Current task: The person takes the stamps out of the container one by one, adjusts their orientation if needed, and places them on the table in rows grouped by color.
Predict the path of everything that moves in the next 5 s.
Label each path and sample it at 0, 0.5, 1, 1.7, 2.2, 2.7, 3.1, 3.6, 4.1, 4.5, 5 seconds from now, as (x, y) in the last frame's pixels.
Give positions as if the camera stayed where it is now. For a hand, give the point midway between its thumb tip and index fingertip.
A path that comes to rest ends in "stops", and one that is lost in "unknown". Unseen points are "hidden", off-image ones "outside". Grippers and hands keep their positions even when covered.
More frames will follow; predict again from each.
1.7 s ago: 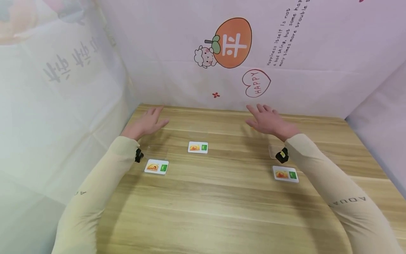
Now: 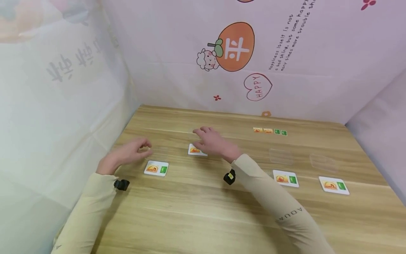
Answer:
orange picture stamp: (152, 169) (152, 169) (152, 169) (152, 169) (152, 169) (152, 169) (151, 168) (149, 167) (154, 163) (161, 159) (173, 152)
left hand: (155, 150) (154, 159) (152, 165) stops
right hand: (197, 138) (181, 143) (172, 153) (166, 161) (162, 169) (160, 170) (160, 170) (159, 169) (162, 165) (169, 161) (181, 154)

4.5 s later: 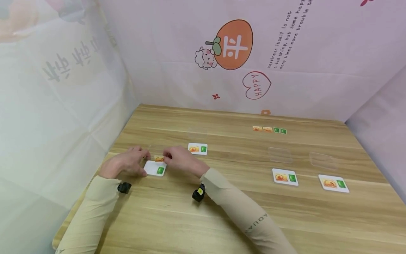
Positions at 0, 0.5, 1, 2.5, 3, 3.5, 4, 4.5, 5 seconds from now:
orange picture stamp: (160, 159) (171, 151) (185, 148) (213, 138) (222, 132) (229, 129) (234, 127) (238, 126) (241, 125)
right hand: (168, 160) (180, 153) (193, 148) (220, 138) (230, 133) (237, 130) (242, 127) (246, 126) (249, 125)

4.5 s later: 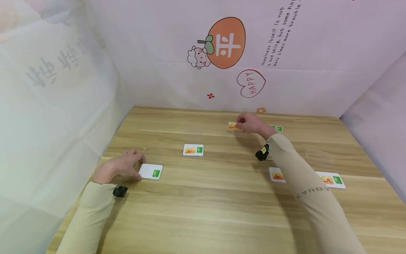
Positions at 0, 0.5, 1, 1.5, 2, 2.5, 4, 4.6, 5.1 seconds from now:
orange picture stamp: (233, 126) (236, 125) (238, 125) (240, 125) stops
right hand: (241, 125) (244, 124) (246, 124) (248, 125) (250, 125) (252, 125) (252, 126) (252, 126) (253, 122)

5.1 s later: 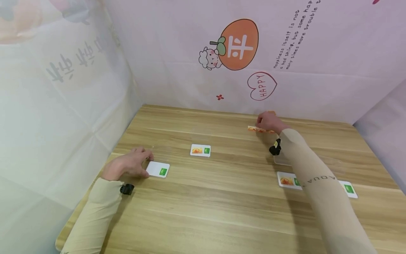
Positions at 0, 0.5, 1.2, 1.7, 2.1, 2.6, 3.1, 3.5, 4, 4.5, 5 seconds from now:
right hand: (262, 125) (263, 123) (257, 121) (249, 124) (243, 127) (234, 133) (226, 136) (217, 139) (204, 144) (194, 148) (184, 154)

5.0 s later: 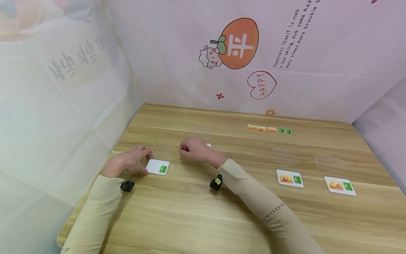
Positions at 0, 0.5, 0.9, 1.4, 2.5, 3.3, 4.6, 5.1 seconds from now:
small green stamp: (163, 169) (163, 169) (163, 169) (163, 169) (163, 169) (161, 169) (172, 161) (182, 157)
right hand: (185, 152) (177, 157) (174, 161) (169, 166) (167, 170) (167, 168) (178, 160) (187, 155)

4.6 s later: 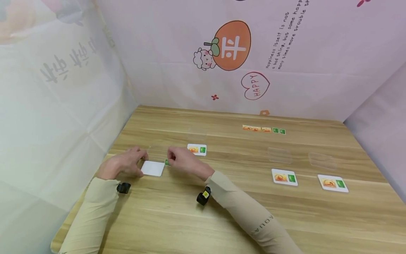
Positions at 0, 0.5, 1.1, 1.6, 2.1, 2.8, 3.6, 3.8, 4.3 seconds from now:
small green stamp: (167, 162) (177, 158) (187, 152) (200, 141) (208, 138) (222, 134) (233, 134) (236, 134) (244, 133)
right hand: (173, 161) (183, 156) (193, 150) (206, 139) (214, 136) (227, 132) (238, 131) (241, 131) (248, 129)

